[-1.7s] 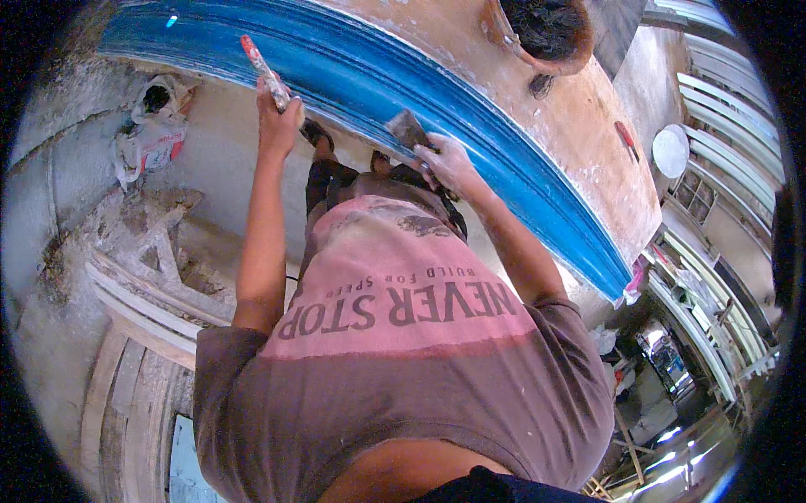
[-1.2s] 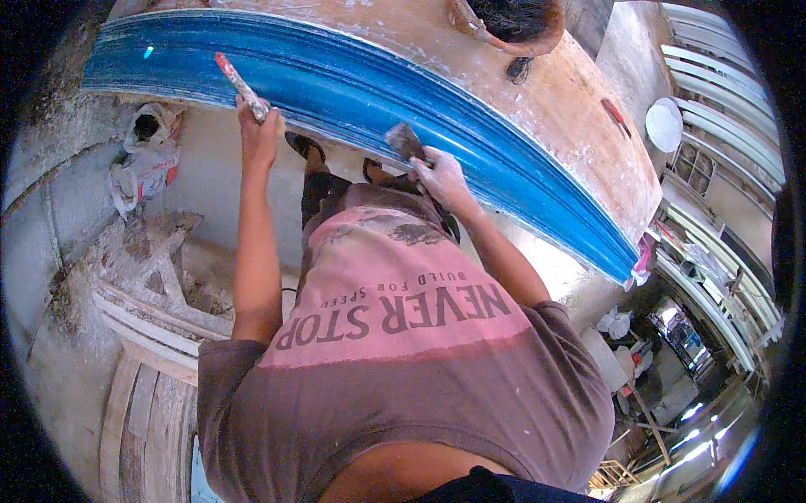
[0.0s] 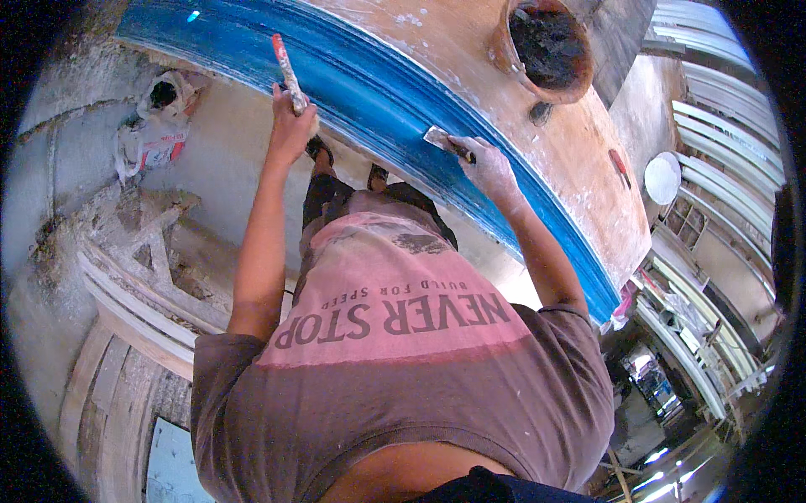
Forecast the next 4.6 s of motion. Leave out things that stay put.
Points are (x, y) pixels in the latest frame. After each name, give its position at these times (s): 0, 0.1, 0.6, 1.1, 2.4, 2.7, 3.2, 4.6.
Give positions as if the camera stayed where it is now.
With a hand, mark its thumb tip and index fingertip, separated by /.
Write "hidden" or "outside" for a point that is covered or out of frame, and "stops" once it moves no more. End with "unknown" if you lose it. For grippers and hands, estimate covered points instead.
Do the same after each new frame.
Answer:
metal scraper with black and yellow handle: (448, 143) (438, 136) (423, 124) (235, 17) (280, 39) (225, 37) (205, 32) (301, 28)
paintbrush with red-tipped handle: (290, 77) (294, 78) (243, 91) (186, 110) (171, 45) (165, 20) (167, 10) (180, 5)
left hand: (313, 105)/(305, 100) (314, 105)/(305, 100) (268, 111)/(261, 91) (209, 121)/(205, 105) (186, 59)/(190, 47) (171, 40)/(170, 33) (168, 29)/(170, 22) (178, 23)/(176, 11)
right hand: (460, 159)/(453, 140) (448, 149)/(441, 131) (426, 131)/(425, 124) (250, 24)/(254, 17) (290, 59)/(288, 36) (225, 54)/(231, 43) (193, 51)/(203, 46) (290, 31)/(303, 33)

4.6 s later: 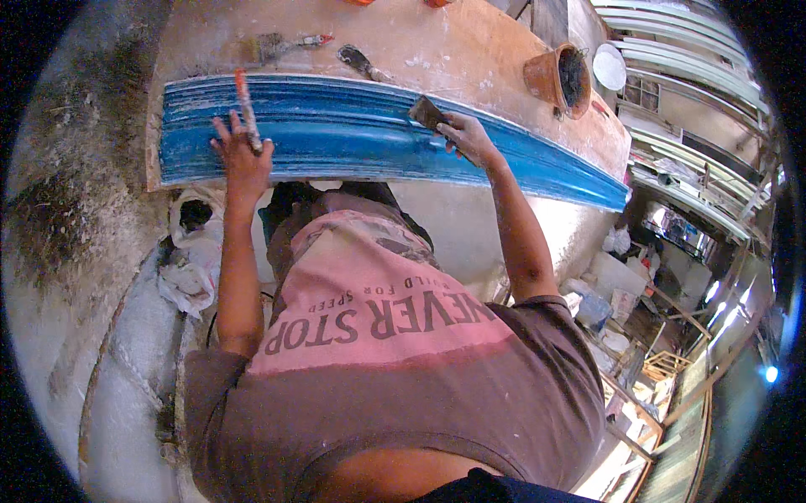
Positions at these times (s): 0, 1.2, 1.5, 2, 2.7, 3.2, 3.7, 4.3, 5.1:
metal scraper with black and yellow handle: (435, 119) (237, 88) (274, 81) (227, 66) (214, 73) (207, 72) (207, 77) (192, 90) (214, 109)
paintbrush with red-tipped handle: (248, 116) (181, 131) (176, 148) (186, 174) (191, 170) (188, 171) (193, 170) (191, 177) (185, 186)
left hand: (267, 139)/(246, 124) (206, 132)/(194, 129) (202, 141)/(182, 132) (200, 147)/(183, 145) (201, 146)/(192, 144) (200, 146)/(190, 144) (206, 145)/(198, 146) (200, 150)/(190, 151) (195, 155)/(186, 158)
right hand: (434, 127)/(431, 121) (250, 98)/(254, 90) (283, 90)/(272, 70) (226, 65)/(222, 53) (209, 74)/(209, 57) (206, 79)/(208, 61) (207, 82)/(213, 65) (198, 100)/(175, 88) (222, 109)/(195, 111)

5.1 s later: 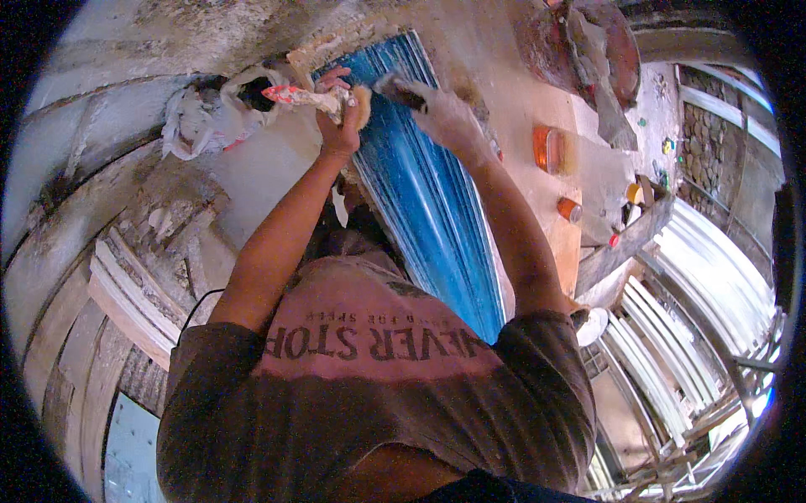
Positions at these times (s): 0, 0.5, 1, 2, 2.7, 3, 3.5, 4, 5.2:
metal scraper with black and yellow handle: (407, 94) (392, 76) (402, 94) (434, 131) (426, 109) (424, 96) (431, 102) (446, 120) (452, 66)
paintbrush with red-tipped handle: (317, 99) (309, 97) (310, 97) (295, 55) (318, 25) (319, 25) (327, 29) (335, 29) (328, 27)
left hand: (355, 96)/(346, 86) (350, 94)/(341, 83) (351, 95)/(342, 84) (338, 65)/(335, 51) (347, 35)/(345, 27) (351, 41)/(345, 30) (354, 37)/(349, 27) (362, 42)/(356, 30) (357, 37)/(350, 26)
right hand: (410, 102)/(398, 74) (409, 97)/(394, 71) (412, 108)/(398, 82) (425, 137)/(433, 134) (417, 108)/(432, 106) (417, 103)/(431, 100) (420, 104)/(433, 100) (434, 126)/(451, 115) (429, 64)/(438, 64)

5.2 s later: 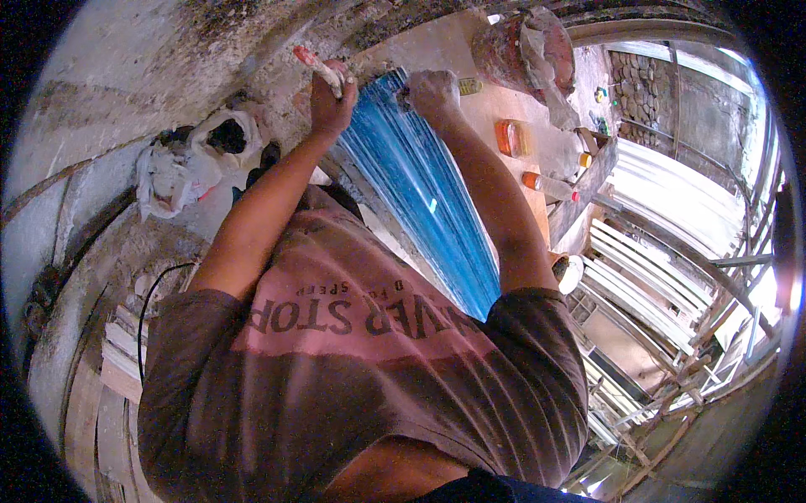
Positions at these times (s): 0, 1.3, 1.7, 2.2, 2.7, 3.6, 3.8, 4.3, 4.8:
metal scraper with black and yellow handle: (428, 92) (425, 81) (416, 76) (428, 79) (434, 100) (425, 110) (424, 105) (440, 117) (438, 124)
right hand: (410, 93)/(416, 91) (409, 80)/(419, 73) (398, 75)/(405, 73) (408, 78)/(418, 70) (414, 100)/(425, 94) (413, 116)/(419, 103) (410, 115)/(415, 103) (421, 118)/(427, 114) (427, 125)/(431, 121)

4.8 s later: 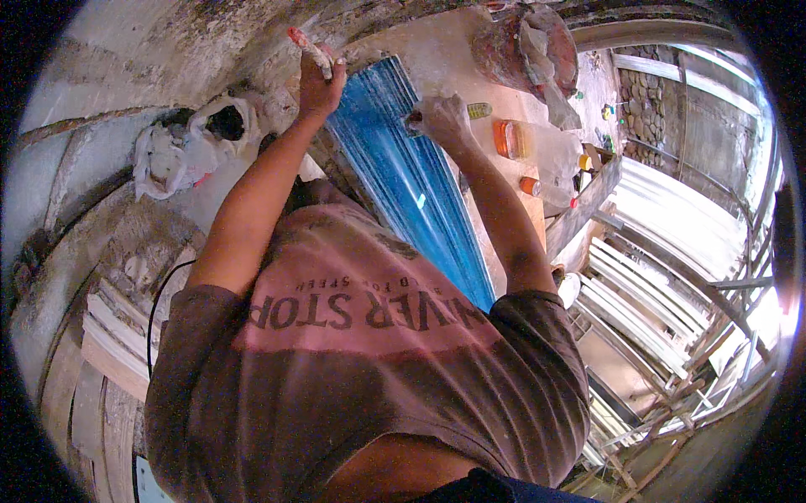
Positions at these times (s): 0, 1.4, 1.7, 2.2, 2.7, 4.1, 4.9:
metal scraper with black and yellow handle: (432, 117) (442, 136) (437, 128) (432, 160) (416, 130) (416, 125) (410, 109)
right hand: (420, 117)/(425, 113) (418, 138)/(427, 128) (419, 128)/(427, 120) (425, 163)/(442, 140) (410, 140)/(413, 125) (410, 128)/(422, 124) (404, 113)/(412, 112)

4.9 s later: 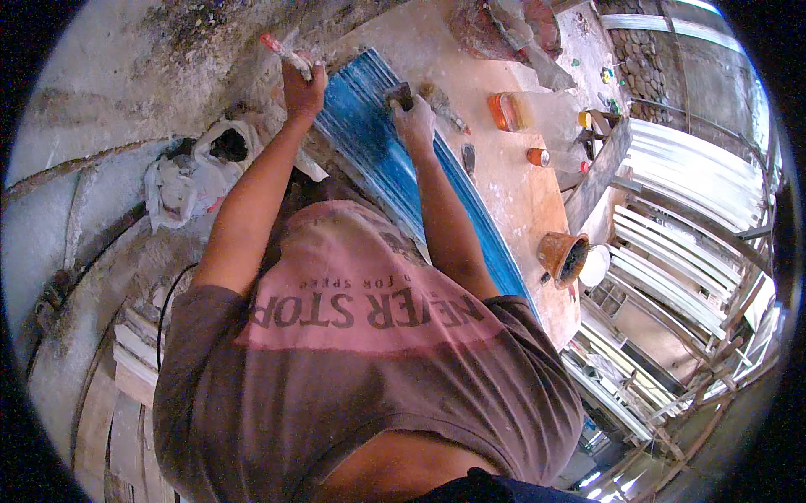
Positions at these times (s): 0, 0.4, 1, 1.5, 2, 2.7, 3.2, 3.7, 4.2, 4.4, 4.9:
metal scraper with black and yellow handle: (402, 98) (413, 97) (425, 87) (426, 83) (427, 88) (418, 76) (467, 103) stops
paintbrush with red-tipped handle: (292, 58) (294, 55) (300, 60) (302, 57) (303, 58) (300, 58) (294, 59) (315, 67) (440, 175) (359, 48) (368, 51)
left hand: (321, 63)/(309, 57) (321, 61)/(307, 55) (325, 65)/(313, 60) (327, 64)/(316, 57) (328, 64)/(316, 58) (325, 67)/(312, 58) (323, 64)/(312, 58) (354, 84)/(345, 66) (321, 101)/(319, 62) (331, 75)/(329, 45) (345, 51)/(348, 27)
right hand: (395, 102)/(404, 101) (401, 93)/(407, 86) (402, 89)/(408, 82) (405, 86)/(412, 81) (404, 90)/(410, 87) (387, 82)/(394, 76) (447, 115)/(456, 103) (455, 147)/(472, 130) (421, 159)/(424, 153) (366, 54)/(369, 52) (362, 55)/(364, 57)

